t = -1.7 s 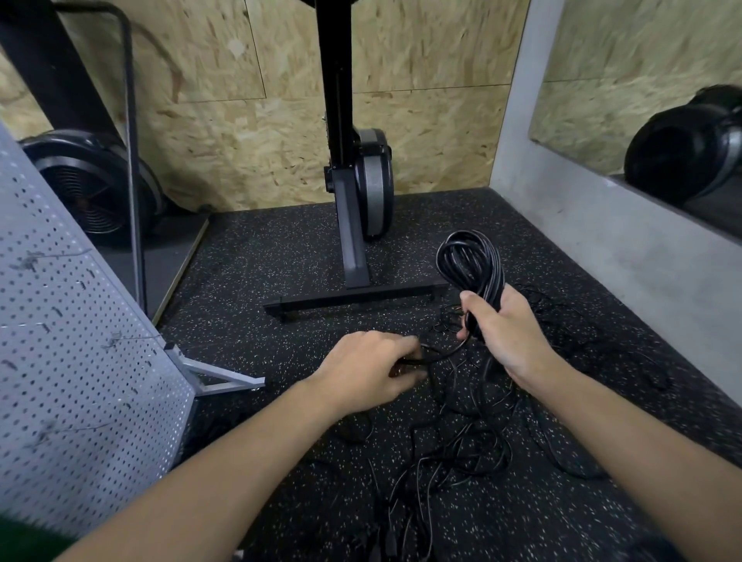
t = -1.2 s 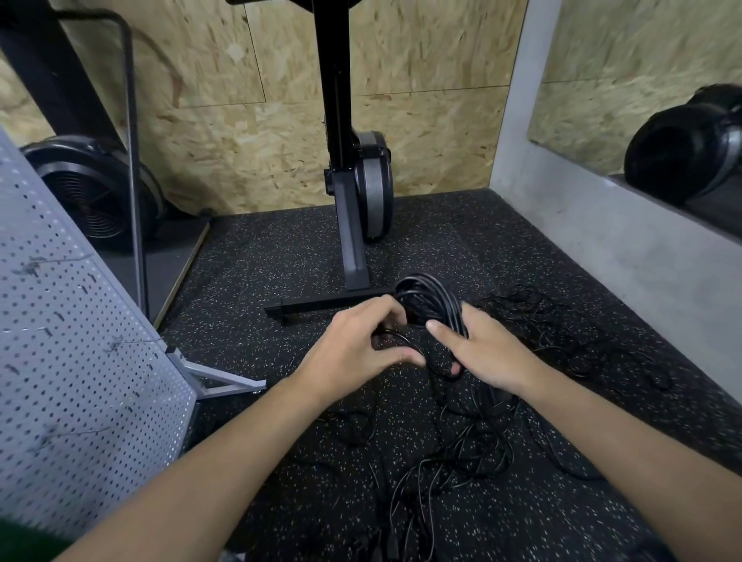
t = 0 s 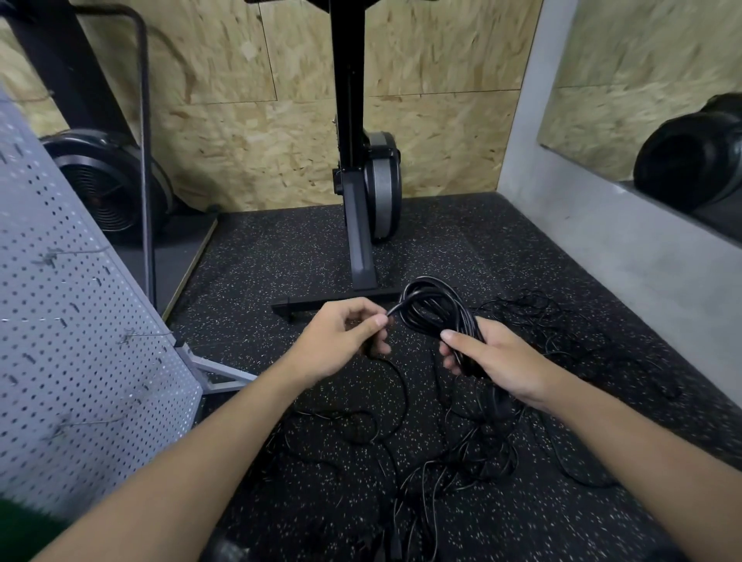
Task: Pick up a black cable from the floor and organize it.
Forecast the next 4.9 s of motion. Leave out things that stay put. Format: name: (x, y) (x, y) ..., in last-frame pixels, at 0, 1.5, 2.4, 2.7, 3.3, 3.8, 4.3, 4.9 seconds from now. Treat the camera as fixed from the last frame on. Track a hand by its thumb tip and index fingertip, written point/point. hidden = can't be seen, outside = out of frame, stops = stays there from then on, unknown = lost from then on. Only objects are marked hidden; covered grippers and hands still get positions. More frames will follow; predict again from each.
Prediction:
coiled black power cable: (444, 324) (429, 333) (430, 331) (456, 306) (457, 329) (425, 368) (435, 359) (434, 349)
left hand: (381, 319)/(387, 326) (384, 297)/(385, 310) (419, 322)/(395, 294) (425, 340)/(421, 328) (443, 362)/(433, 353) (436, 358)/(412, 332) (369, 310)/(390, 322) (383, 316)/(383, 339)
right hand: (444, 332)/(440, 345) (421, 344)/(418, 351) (419, 346)/(413, 341) (443, 319)/(437, 323) (449, 342)/(446, 332) (426, 398)/(422, 388) (437, 387)/(445, 390) (432, 377)/(434, 377)

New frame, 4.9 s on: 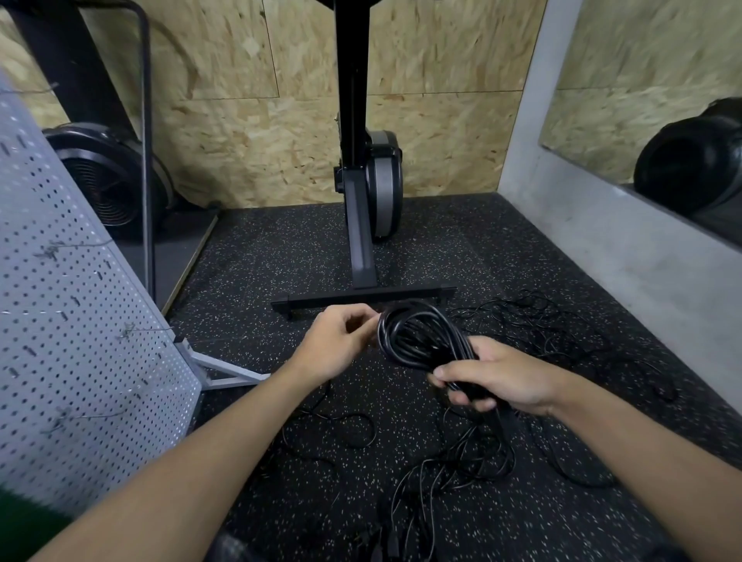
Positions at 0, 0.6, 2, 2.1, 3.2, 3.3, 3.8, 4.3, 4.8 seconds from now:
coiled black power cable: (436, 348) (429, 314) (427, 339) (429, 340) (463, 325) (453, 329) (442, 364) (439, 391) (447, 377)
left hand: (385, 314)/(385, 336) (400, 321)/(398, 316) (400, 323)/(413, 381) (395, 326)/(415, 377) (445, 341)/(446, 309) (438, 327)/(443, 276) (424, 329)/(431, 311) (443, 351)/(440, 330) (450, 405)/(456, 329)
right hand: (433, 375)/(436, 375) (412, 333)/(404, 323) (412, 361)/(410, 366) (414, 360)/(409, 362) (454, 348)/(450, 341) (444, 357)/(439, 347) (437, 331)/(410, 374) (440, 419)/(432, 418) (443, 405)/(440, 407)

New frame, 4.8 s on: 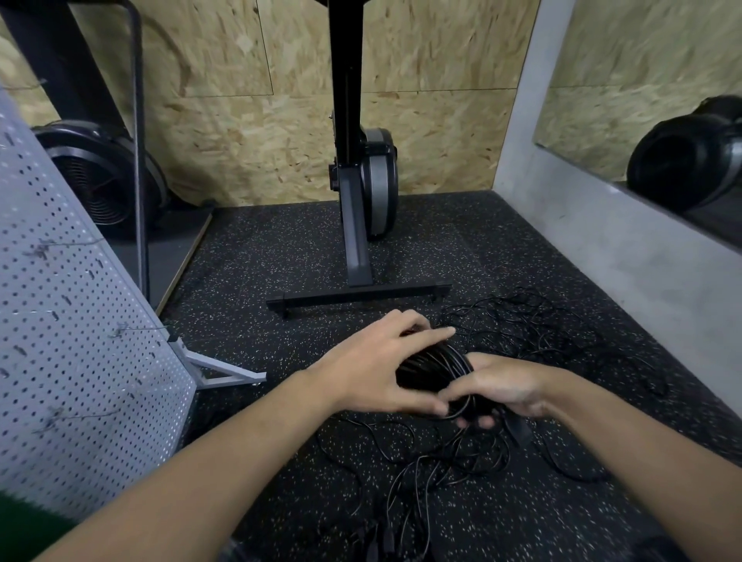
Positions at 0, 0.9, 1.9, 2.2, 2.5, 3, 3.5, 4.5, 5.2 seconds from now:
coiled black power cable: (441, 373) (423, 367) (447, 296) (475, 310) (407, 387) (408, 331) (464, 325) (450, 346) (451, 307)
left hand: (443, 401)/(450, 325) (404, 374)/(413, 344) (378, 342)/(374, 384) (437, 354)/(423, 376) (434, 333)/(427, 332) (382, 347)/(385, 357) (441, 348)/(436, 356) (413, 348)/(409, 356) (388, 341)/(389, 353)
right hand: (437, 401)/(434, 403) (419, 395)/(424, 382) (439, 332)/(440, 318) (481, 333)/(501, 324) (425, 408)/(425, 393) (400, 367)/(401, 340) (476, 350)/(491, 329) (468, 369)/(480, 345) (441, 345)/(448, 341)

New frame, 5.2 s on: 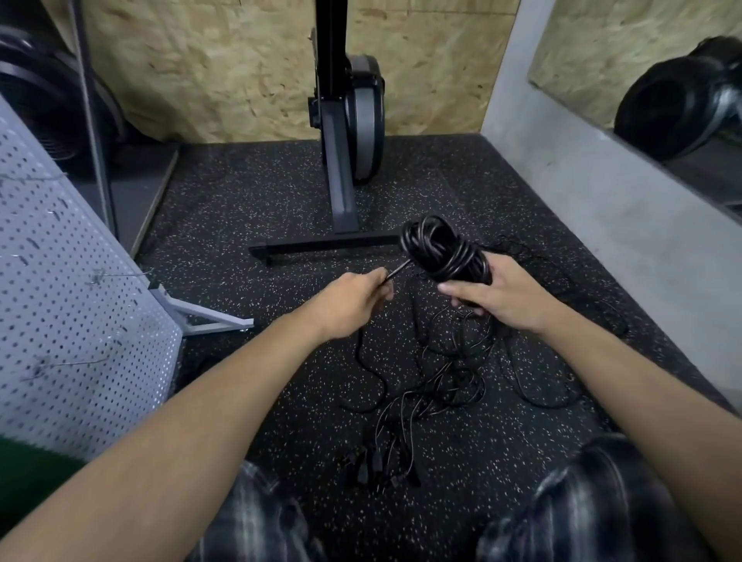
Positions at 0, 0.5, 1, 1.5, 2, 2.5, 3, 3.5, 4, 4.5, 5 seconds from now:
coiled black power cable: (450, 254) (487, 253) (408, 309) (432, 270) (459, 243) (470, 247) (473, 255) (419, 326) (420, 345) (432, 290) (444, 251)
left hand: (385, 287)/(386, 298) (415, 307)/(407, 306) (393, 267)/(385, 277) (368, 285)/(381, 279) (413, 314)/(406, 317) (389, 337)/(415, 338) (454, 354)/(442, 348) (425, 282)/(413, 282) (409, 289)/(390, 285) (379, 281)/(374, 282) (404, 303)/(398, 296)
right hand: (440, 290)/(446, 287) (490, 277)/(511, 265) (418, 331)/(418, 317) (432, 299)/(425, 272) (461, 268)/(472, 252) (460, 270)/(472, 257) (460, 289)/(459, 288) (441, 344)/(433, 326) (443, 356)/(425, 346) (444, 328)/(427, 308) (440, 283)/(437, 264)

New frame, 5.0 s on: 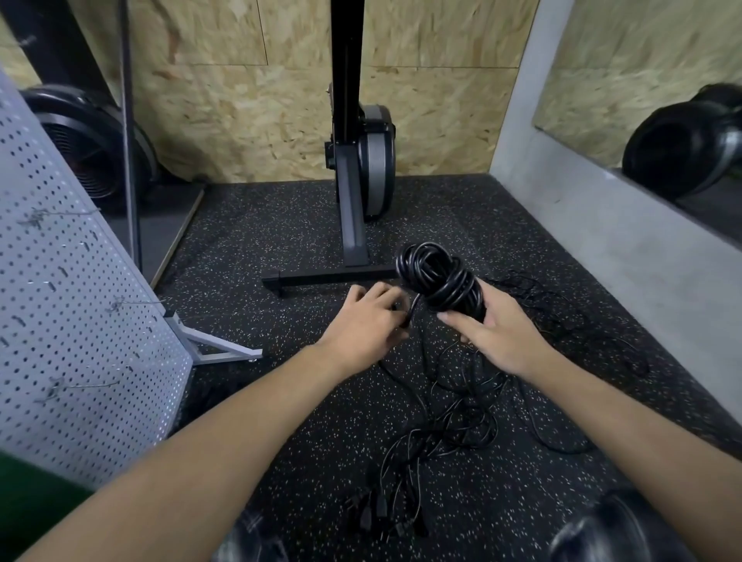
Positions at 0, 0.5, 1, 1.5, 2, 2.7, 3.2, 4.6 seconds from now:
coiled black power cable: (445, 283) (463, 290) (453, 310) (403, 345) (447, 288) (400, 363) (427, 291) (415, 297)
left hand: (406, 334)/(401, 327) (415, 340)/(427, 341) (417, 336)/(417, 344) (382, 292)/(376, 318) (408, 350)/(416, 340) (418, 319)/(372, 315) (399, 327)/(402, 328) (404, 298)/(391, 277)
right hand: (440, 314)/(437, 295) (476, 314)/(485, 298) (494, 330)/(483, 300) (424, 357)/(406, 335) (451, 312)/(464, 300) (419, 378)/(419, 370) (433, 317)/(448, 309) (442, 319)/(440, 287)

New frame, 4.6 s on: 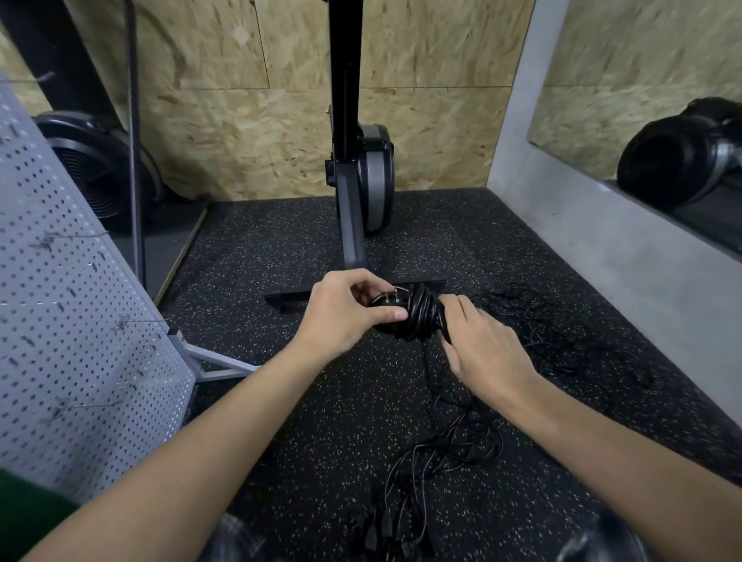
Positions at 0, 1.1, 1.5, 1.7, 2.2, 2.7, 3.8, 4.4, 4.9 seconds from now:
coiled black power cable: (415, 313) (424, 328) (431, 317) (428, 319) (418, 332) (423, 323) (429, 341) (419, 344) (380, 353)
left hand: (405, 313)/(391, 294) (411, 308)/(410, 296) (411, 306)/(408, 300) (406, 310)/(408, 307) (400, 330)/(396, 313) (403, 304)/(408, 297) (384, 335)/(400, 322) (381, 320)/(392, 289) (355, 337)/(355, 322)
right hand: (442, 334)/(439, 302) (406, 341)/(423, 327) (414, 332)/(429, 311) (412, 338)/(429, 305) (408, 354)/(423, 314) (412, 339)/(426, 308) (423, 359)/(432, 333) (411, 363)/(418, 338) (387, 390)/(392, 337)

